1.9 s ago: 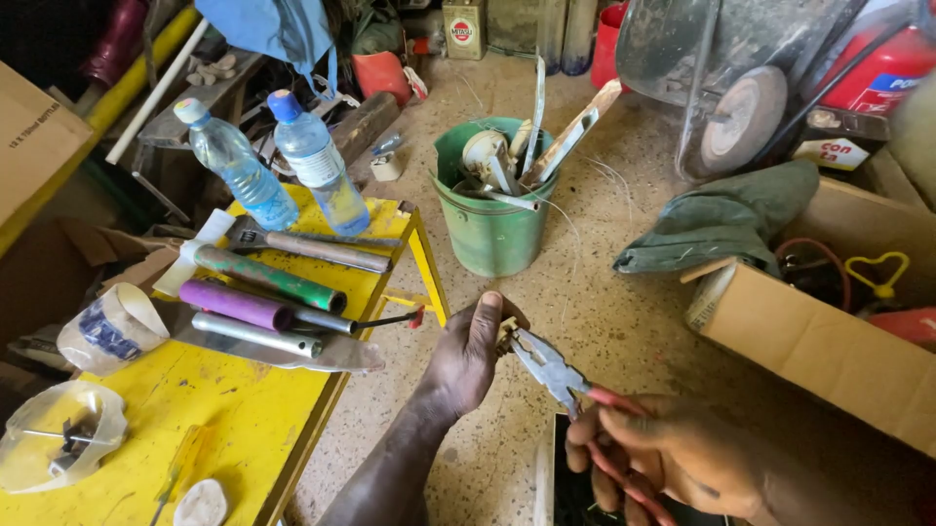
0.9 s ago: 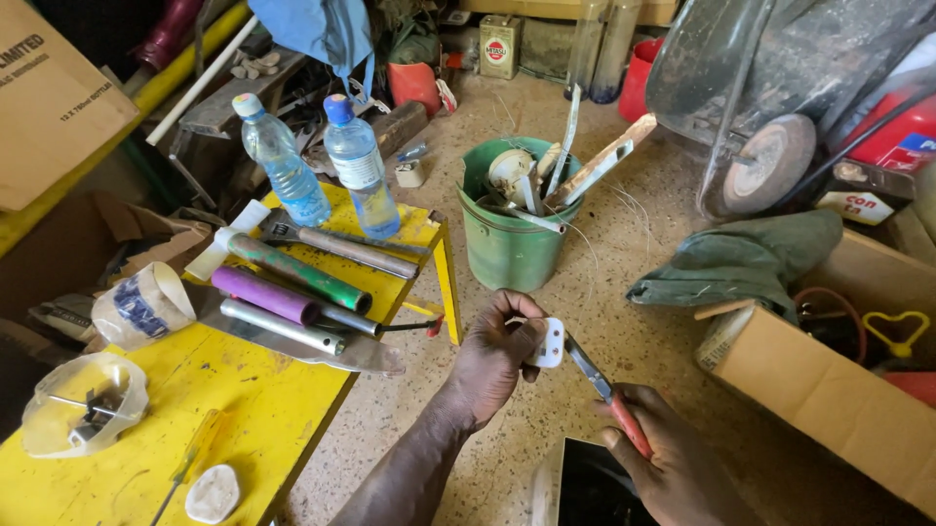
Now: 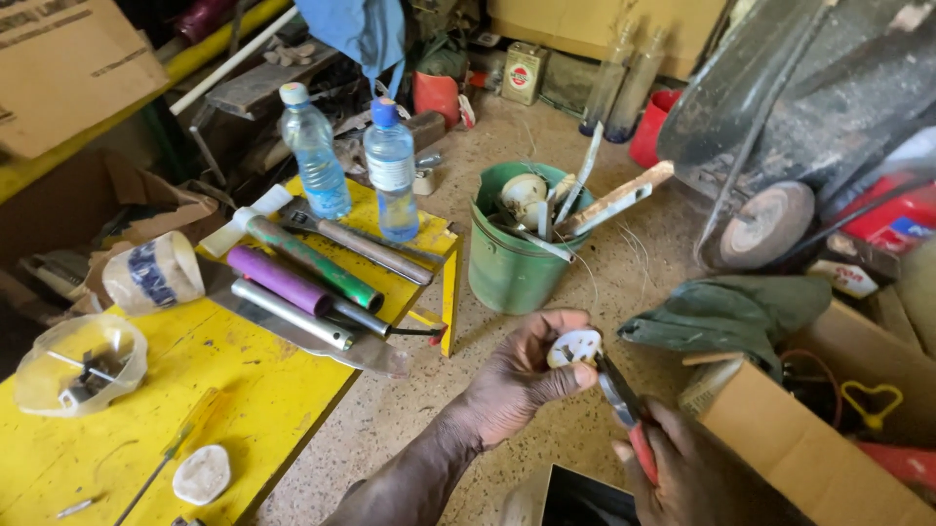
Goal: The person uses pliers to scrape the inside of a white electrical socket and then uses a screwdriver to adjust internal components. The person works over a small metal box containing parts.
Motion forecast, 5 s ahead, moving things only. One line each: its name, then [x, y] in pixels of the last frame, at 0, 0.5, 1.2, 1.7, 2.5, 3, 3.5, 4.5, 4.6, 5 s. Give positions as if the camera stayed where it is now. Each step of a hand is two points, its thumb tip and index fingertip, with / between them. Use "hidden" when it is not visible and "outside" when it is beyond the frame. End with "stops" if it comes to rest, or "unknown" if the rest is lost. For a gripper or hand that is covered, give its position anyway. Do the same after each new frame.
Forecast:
red-handled pliers: [633, 424] [634, 433] [607, 428] [606, 449] [614, 437] [593, 436] [611, 446] [635, 404] stops
white electrical socket piece: [575, 352] [573, 348] [567, 341] [570, 362] [583, 364] [572, 358] [576, 371] [568, 379] [569, 381] [574, 374]
left hand: [590, 376]/[585, 325] [586, 381]/[591, 315] [549, 326]/[577, 342] [551, 303]/[606, 361] [576, 332]/[607, 358] [558, 328]/[590, 350] [572, 321]/[604, 357] [550, 299]/[595, 384] [553, 301]/[594, 386] [564, 308]/[592, 380]
right hand: [616, 452]/[620, 409] [620, 472]/[593, 455] [592, 465]/[580, 451] [668, 485]/[577, 481] [641, 471]/[614, 474] [594, 455]/[558, 475] [631, 458]/[608, 488] [644, 450]/[676, 370] [652, 452]/[681, 371] [650, 462]/[669, 402]

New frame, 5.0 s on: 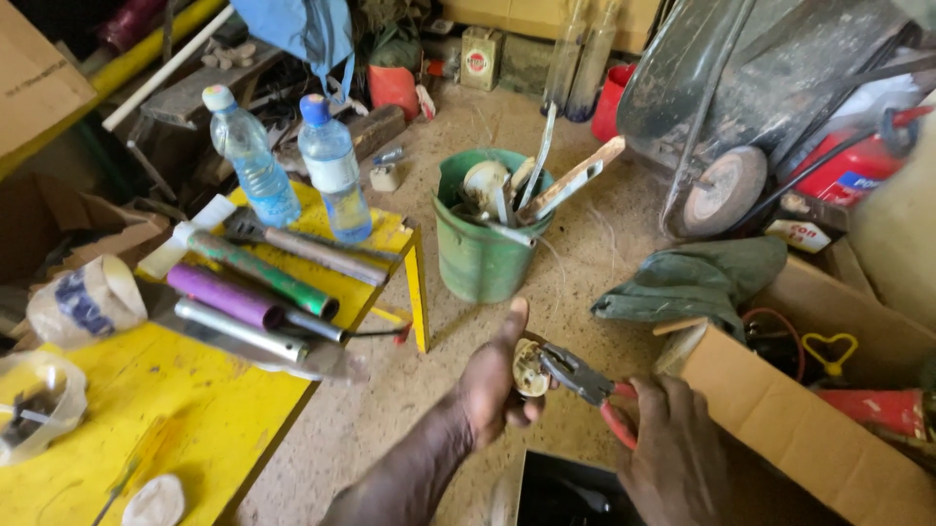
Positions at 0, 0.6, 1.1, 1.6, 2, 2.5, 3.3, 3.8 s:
red-handled pliers: [603, 393] [589, 420] [610, 415] [613, 416] [624, 412] [611, 412] [597, 432] [592, 454]
white electrical socket piece: [529, 368] [540, 368] [540, 357] [533, 361] [538, 360] [532, 387] [522, 383] [530, 384]
left hand: [515, 302]/[548, 372] [525, 320]/[537, 367] [524, 305]/[554, 352] [526, 324]/[555, 346] [530, 319]/[567, 343] [528, 311]/[553, 375] [528, 313]/[550, 377] [512, 310]/[556, 388]
right hand: [617, 445]/[631, 383] [582, 437]/[591, 433] [609, 441]/[572, 432] [615, 461]/[579, 427] [619, 446]/[614, 400] [644, 455]/[627, 367] [608, 474]/[597, 406] [619, 491]/[590, 449]

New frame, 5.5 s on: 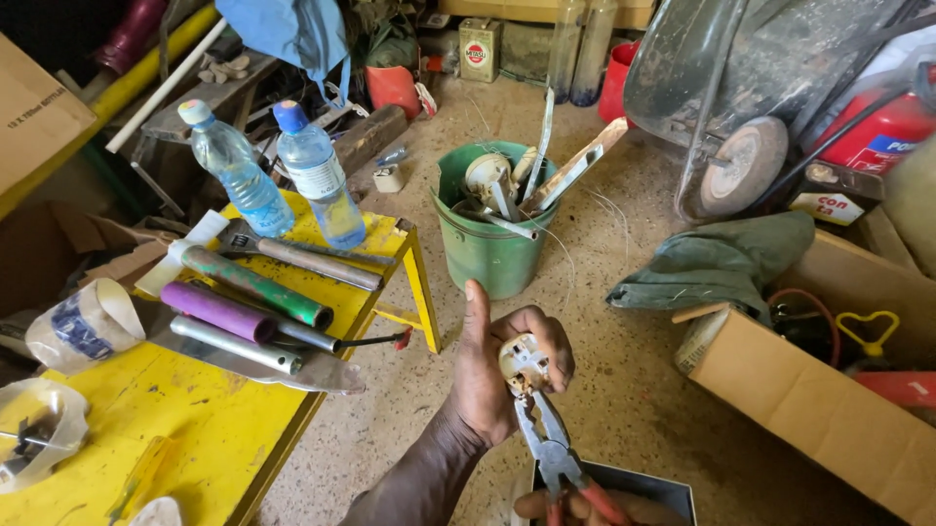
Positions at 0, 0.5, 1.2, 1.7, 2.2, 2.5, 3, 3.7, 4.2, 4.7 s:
red-handled pliers: hidden [551, 466] [604, 434] [607, 421] [589, 449] [592, 446] [604, 423] [606, 430] [597, 454] [603, 452]
white electrical socket piece: [525, 362] [517, 351] [532, 355] [532, 364] [524, 356] [519, 351] [518, 366] [519, 398] [527, 387] [514, 367]
left hand: [471, 284]/[548, 356] [483, 284]/[526, 345] [499, 291]/[532, 336] [508, 301]/[539, 344] [528, 318]/[543, 359] [491, 286]/[530, 340] [489, 276]/[519, 347] [536, 300]/[539, 375] [506, 297]/[521, 369] [473, 276]/[515, 352]

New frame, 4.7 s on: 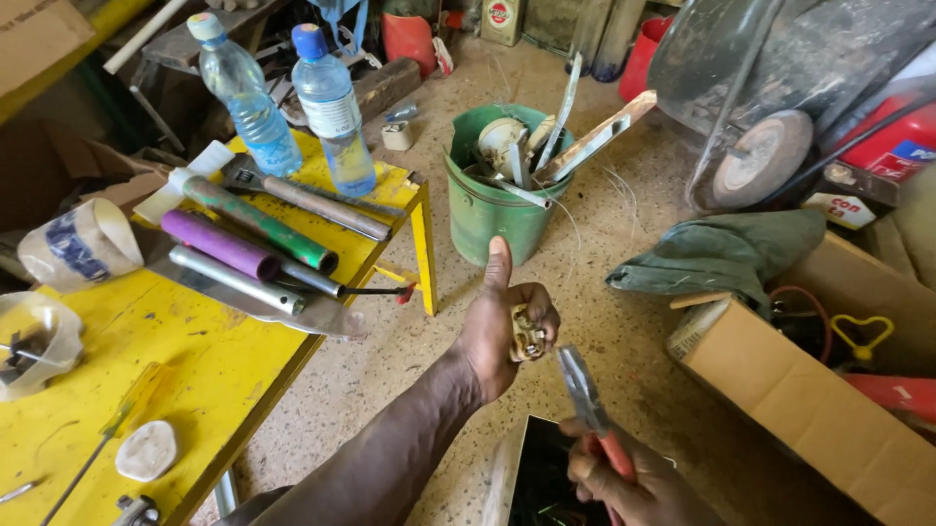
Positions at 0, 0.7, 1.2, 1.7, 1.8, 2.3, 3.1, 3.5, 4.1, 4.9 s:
red-handled pliers: [600, 427] [581, 416] [562, 432] [577, 419] [577, 418] [595, 396] [598, 404] [603, 404] [600, 406] [597, 411]
white electrical socket piece: [525, 335] [523, 339] [519, 344] [516, 333] [515, 330] [516, 334] [514, 357] [517, 346] [520, 373] [520, 374]
left hand: [492, 239]/[528, 319] [493, 241]/[518, 310] [502, 244]/[516, 320] [484, 236]/[513, 313] [482, 237]/[513, 315] [492, 239]/[520, 289] [530, 264]/[529, 334] [530, 261]/[530, 328] [560, 292]/[541, 356] [549, 292]/[541, 356]
right hand: [579, 463]/[559, 444] [566, 434]/[585, 442] [555, 478]/[536, 463] [560, 449]/[557, 440] [561, 444]/[562, 416] [594, 431]/[607, 365] [610, 441]/[615, 378] [624, 443]/[611, 422] [610, 425]/[612, 393] [608, 437]/[616, 413]

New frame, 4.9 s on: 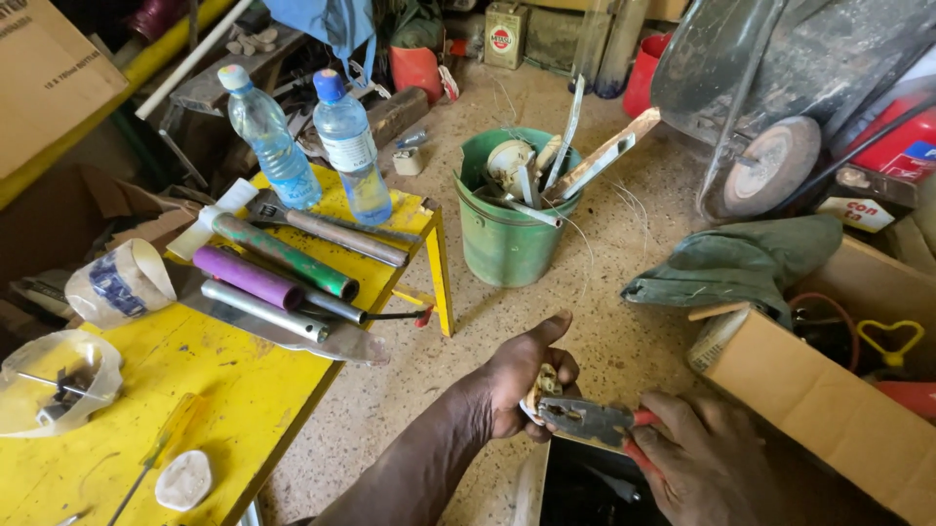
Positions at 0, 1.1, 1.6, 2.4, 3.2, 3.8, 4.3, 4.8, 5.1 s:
red-handled pliers: [622, 428] hidden [613, 423] [625, 410] [698, 356] [691, 360] [697, 349] [696, 363] [713, 355]
white electrical socket piece: [543, 393] [538, 351] [538, 349] [540, 347] [643, 374] [651, 381] [650, 387] [649, 403] [671, 380]
left hand: [567, 310]/[562, 375] [488, 264]/[543, 329] [475, 266]/[543, 319] [474, 273]/[539, 319] [628, 368]/[645, 352] [640, 385]/[643, 377] [630, 375]/[635, 375] [624, 379]/[630, 385] [636, 369]/[643, 399]

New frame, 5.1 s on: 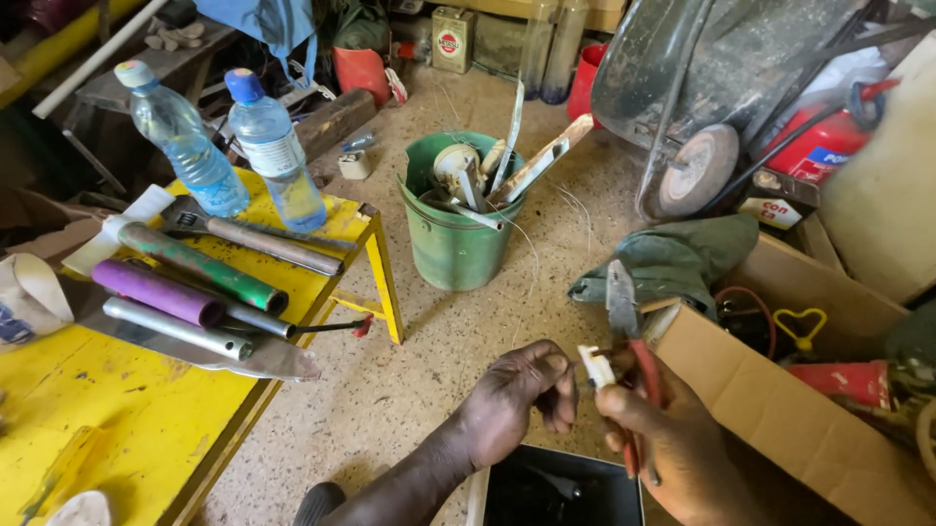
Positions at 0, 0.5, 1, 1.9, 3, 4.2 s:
red-handled pliers: [633, 343] [643, 356] [655, 343] [660, 353] [611, 381] [562, 424]
white electrical socket piece: [597, 370] [641, 375] [659, 359] [655, 369] [521, 347] [498, 352]
left hand: [562, 361]/[569, 390] [572, 377]/[575, 388] [581, 402]/[582, 412] [585, 425]/[590, 409] [499, 320]/[552, 309] [466, 290]/[535, 354]
right hand: [602, 399]/[601, 374] [680, 371]/[631, 352] [697, 371]/[638, 340] [692, 377]/[639, 349] [600, 424]/[584, 393] [583, 489]/[565, 467]

